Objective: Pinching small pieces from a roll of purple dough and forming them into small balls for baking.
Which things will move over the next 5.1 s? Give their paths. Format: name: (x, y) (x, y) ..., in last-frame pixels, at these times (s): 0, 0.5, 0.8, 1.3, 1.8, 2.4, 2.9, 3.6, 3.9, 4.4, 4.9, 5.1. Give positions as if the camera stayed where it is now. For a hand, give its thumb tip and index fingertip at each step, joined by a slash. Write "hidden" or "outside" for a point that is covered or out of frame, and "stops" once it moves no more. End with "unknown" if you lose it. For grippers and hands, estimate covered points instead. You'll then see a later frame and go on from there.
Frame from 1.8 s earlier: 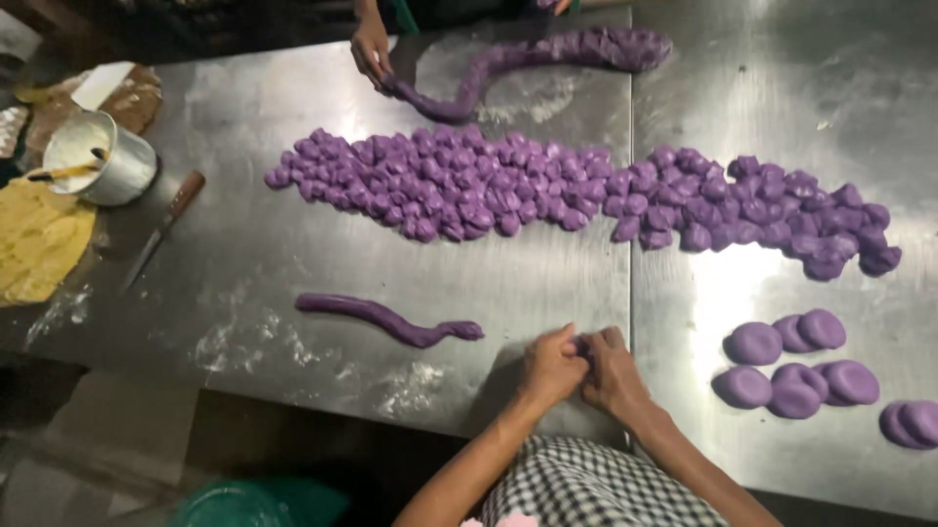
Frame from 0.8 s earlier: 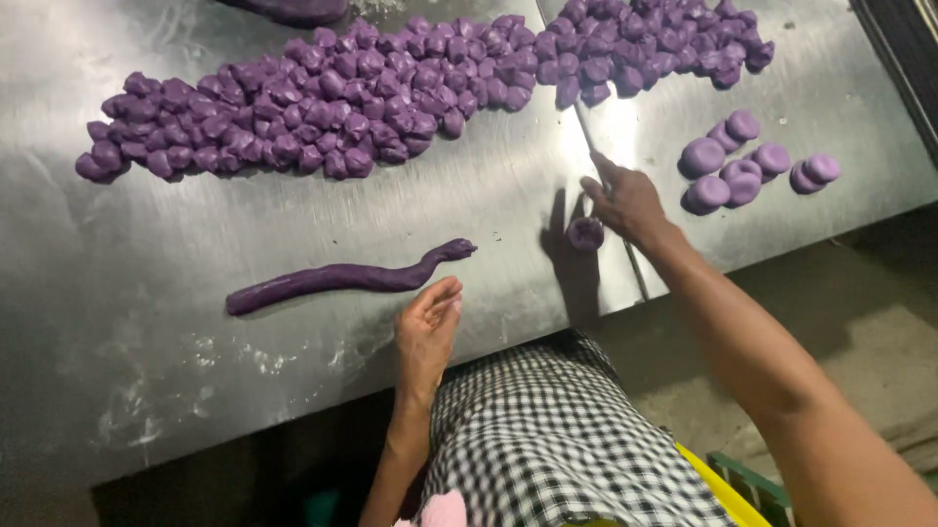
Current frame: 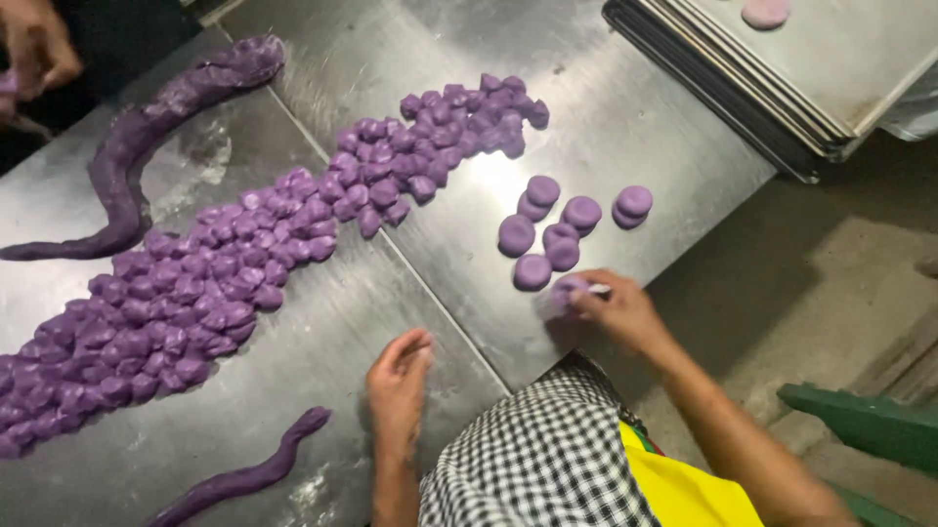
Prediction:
small purple dough ball: (569, 296) (636, 187) (614, 210) (648, 206) (739, 111) outside hidden hidden hidden hidden hidden hidden
stacked pair of purple dough discs: (632, 206) (632, 206) (611, 227) (637, 221) (722, 132) outside hidden hidden hidden hidden hidden hidden
bunch of purple dough discs: (529, 214) (529, 214) (529, 214) (529, 214) (529, 214) (529, 214) (558, 193) (529, 194) (616, 154) outside outside hidden
bunch of purple dough discs: (560, 244) (560, 244) (560, 244) (560, 244) (560, 244) (560, 244) (560, 244) (560, 244) (560, 244) (560, 244) (560, 244) (580, 203)
left hand: (424, 351)/(420, 332) (529, 296)/(525, 277) (562, 285)/(558, 265) (542, 270)/(533, 261) (585, 216)/(574, 210) (598, 217)/(582, 211) (563, 219)/(511, 203) (531, 215)/(507, 199) (614, 175)/(597, 129) unknown
right hand: (575, 296)/(568, 281) (666, 222)/(673, 195) (620, 193)/(631, 223) (649, 220)/(653, 189) (770, 104)/(722, 111) outside (636, 149)/(624, 138) (546, 190)/(537, 164) (637, 119)/(600, 132) outside outside outside

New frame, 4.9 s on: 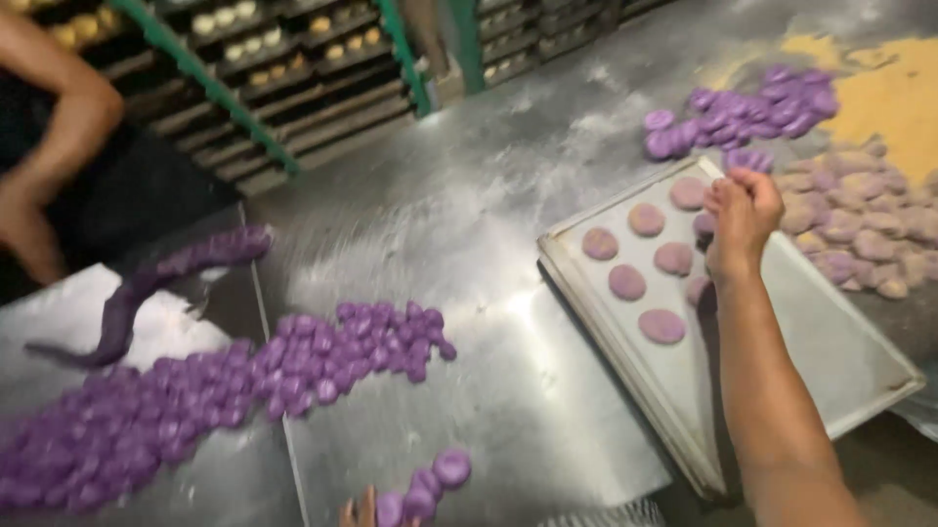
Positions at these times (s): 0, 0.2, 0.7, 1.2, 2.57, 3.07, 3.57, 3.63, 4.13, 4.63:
bunch of purple dough discs: (421, 492) (427, 468) (413, 468) (422, 478) (748, 156) (793, 101) hidden hidden hidden hidden
right hand: (729, 181)/(729, 177) (563, 328)/(557, 314) (405, 496)/(408, 458) (420, 498)/(418, 459) (794, 152)/(772, 134) (830, 194)/(819, 197) (561, 310)/(558, 300) (519, 335)/(522, 318) (374, 396)/(396, 353) outside/(159, 510)

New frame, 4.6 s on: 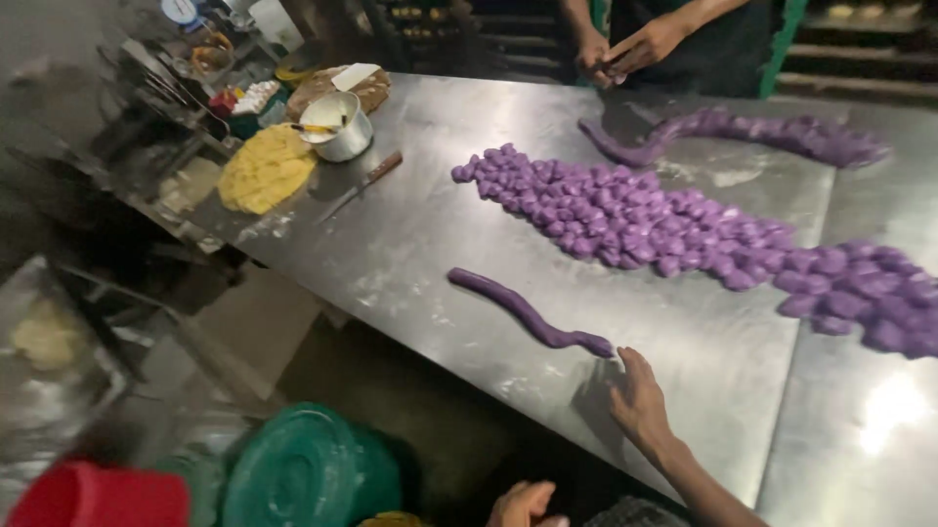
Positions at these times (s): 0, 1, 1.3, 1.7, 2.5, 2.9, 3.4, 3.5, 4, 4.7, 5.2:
long purple dough roll: (528, 315) (540, 319) (532, 325) (547, 331) (597, 352) (595, 370) (633, 410) (639, 402) (542, 386) (521, 348) (565, 346)
left hand: (555, 503)/(548, 476) (508, 315)/(502, 282) (518, 309)/(524, 277) (509, 352)/(521, 315) (574, 368)/(577, 328) unknown
right hand: (616, 387)/(627, 349) (558, 376)/(571, 339) (538, 327)/(561, 297) (537, 375)/(554, 336) (624, 384)/(635, 361) (588, 378)/(623, 347) (558, 398)/(576, 371) (566, 375)/(585, 348) (540, 440)/(552, 397) (585, 341)/(603, 304) outside

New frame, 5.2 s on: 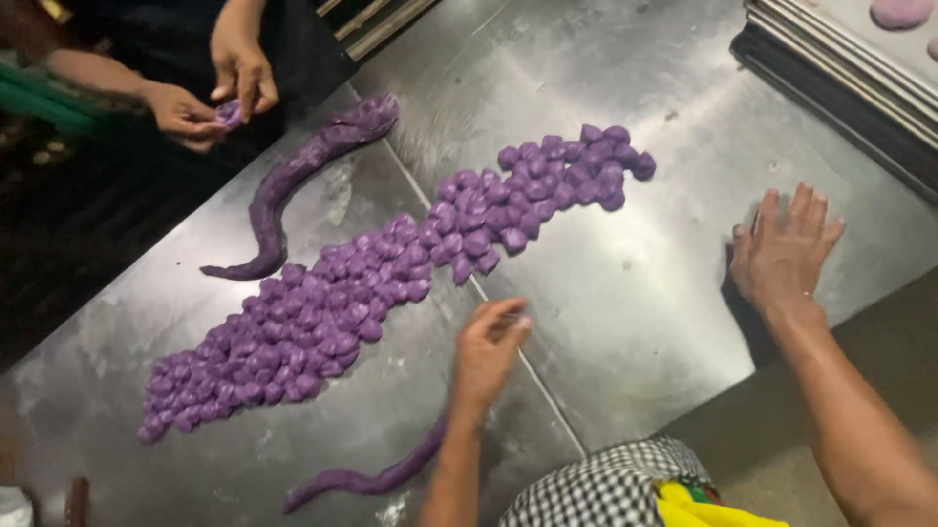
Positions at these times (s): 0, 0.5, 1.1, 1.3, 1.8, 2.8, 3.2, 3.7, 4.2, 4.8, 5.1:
small purple dough ball: (611, 196) (666, 151) (512, 397) (437, 477) (407, 488) (449, 400) (503, 393) (517, 366) (540, 369) (534, 373) (548, 372)
dark purple dough piece: hidden hidden hidden hidden hidden (499, 380) (516, 392) hidden hidden hidden hidden
left hand: (527, 321)/(524, 302) (661, 178)/(679, 152) (524, 407)/(507, 384) (454, 475)/(438, 461) (422, 475)/(415, 465) (456, 404)/(452, 384) (521, 407)/(500, 374) (515, 370)/(507, 360) (529, 380)/(527, 368) (456, 437)/(438, 404) (405, 501)/(397, 472)
right hand: (729, 233)/(767, 195) (752, 203)/(800, 170) (688, 182)/(749, 144) (550, 299)/(559, 251) (456, 416)/(437, 397) (511, 401)/(500, 381) (523, 384)/(513, 363) (529, 372)/(509, 355) (548, 371)/(529, 360) (534, 373)/(529, 373) (536, 353)/(552, 333)

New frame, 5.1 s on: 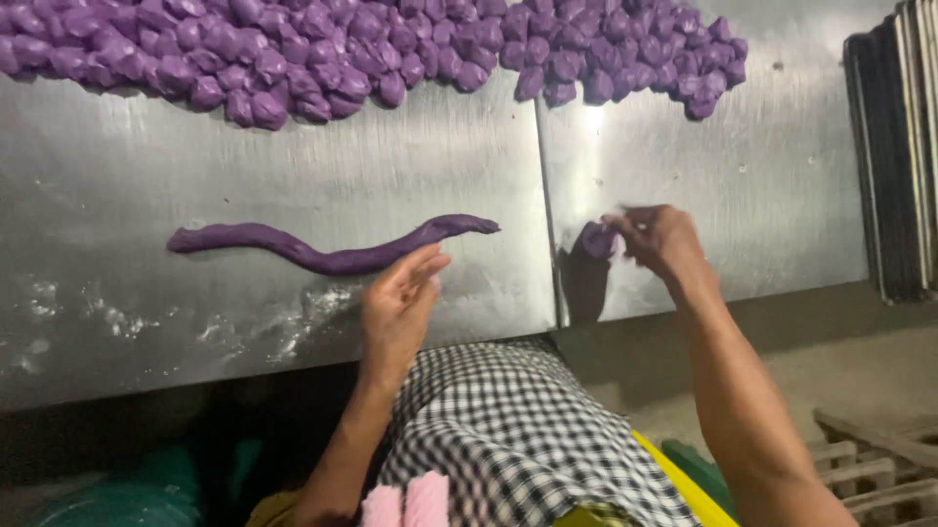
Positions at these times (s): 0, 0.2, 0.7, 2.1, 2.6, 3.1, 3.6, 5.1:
long purple dough roll: (334, 262) (334, 262) (334, 262) (334, 262) (374, 257) (352, 262) stops
small purple dough ball: (595, 240) hidden hidden (825, 164) stops
small purple dough ball: hidden hidden hidden (518, 132) (396, 283) (452, 254) (579, 247) (572, 243)
dark purple dough piece: hidden hidden hidden hidden hidden (582, 225) (589, 261) hidden
left hand: (434, 279)/(434, 247) (389, 289)/(390, 262) (428, 254)/(432, 231) (559, 131)/(549, 123) (399, 296)/(386, 270) (439, 255)/(444, 249) (576, 282)/(575, 233) (611, 251)/(610, 226)
right hand: (610, 215)/(624, 207) (603, 188)/(649, 158) (594, 190)/(642, 164) (666, 247)/(651, 220) (507, 238)/(513, 202) (571, 223)/(572, 214) (605, 270)/(605, 258) (616, 241)/(612, 220)

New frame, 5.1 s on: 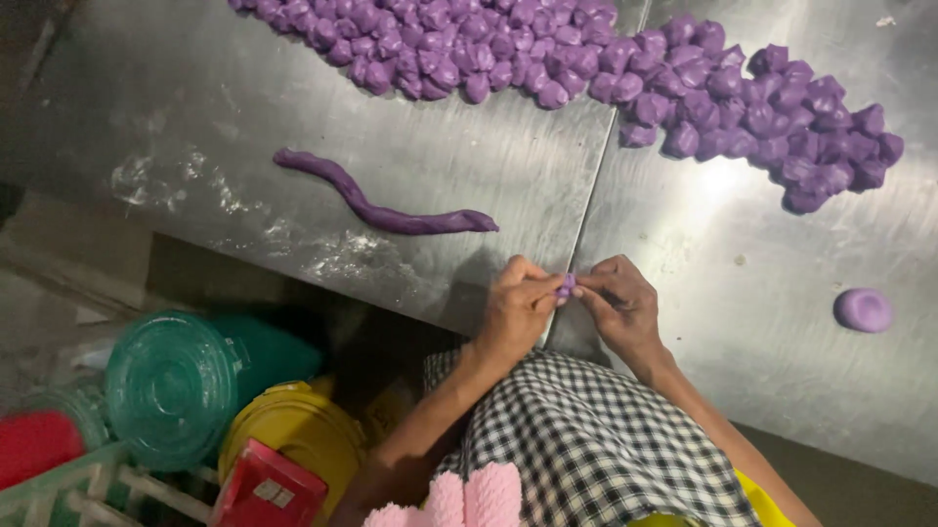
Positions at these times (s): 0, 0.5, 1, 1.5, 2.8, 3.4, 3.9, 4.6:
small purple dough ball: (567, 287) (551, 287) (788, 303) stops
small purple dough ball: hidden hidden hidden hidden (427, 239) (365, 252) (458, 251) (565, 287)
left hand: (557, 296)/(565, 273) (480, 290)/(493, 263) (382, 239)/(393, 211) (450, 196)/(456, 175) (428, 247)/(419, 222) (367, 251)/(370, 237) (458, 268)/(474, 251) (556, 289)/(559, 268)
right hand: (575, 292)/(577, 271) (518, 290)/(519, 275) (548, 247)/(575, 236) (517, 231)/(567, 206) (684, 323)/(700, 301) (477, 253)/(473, 226) (519, 264)/(518, 253) (572, 293)/(572, 278)

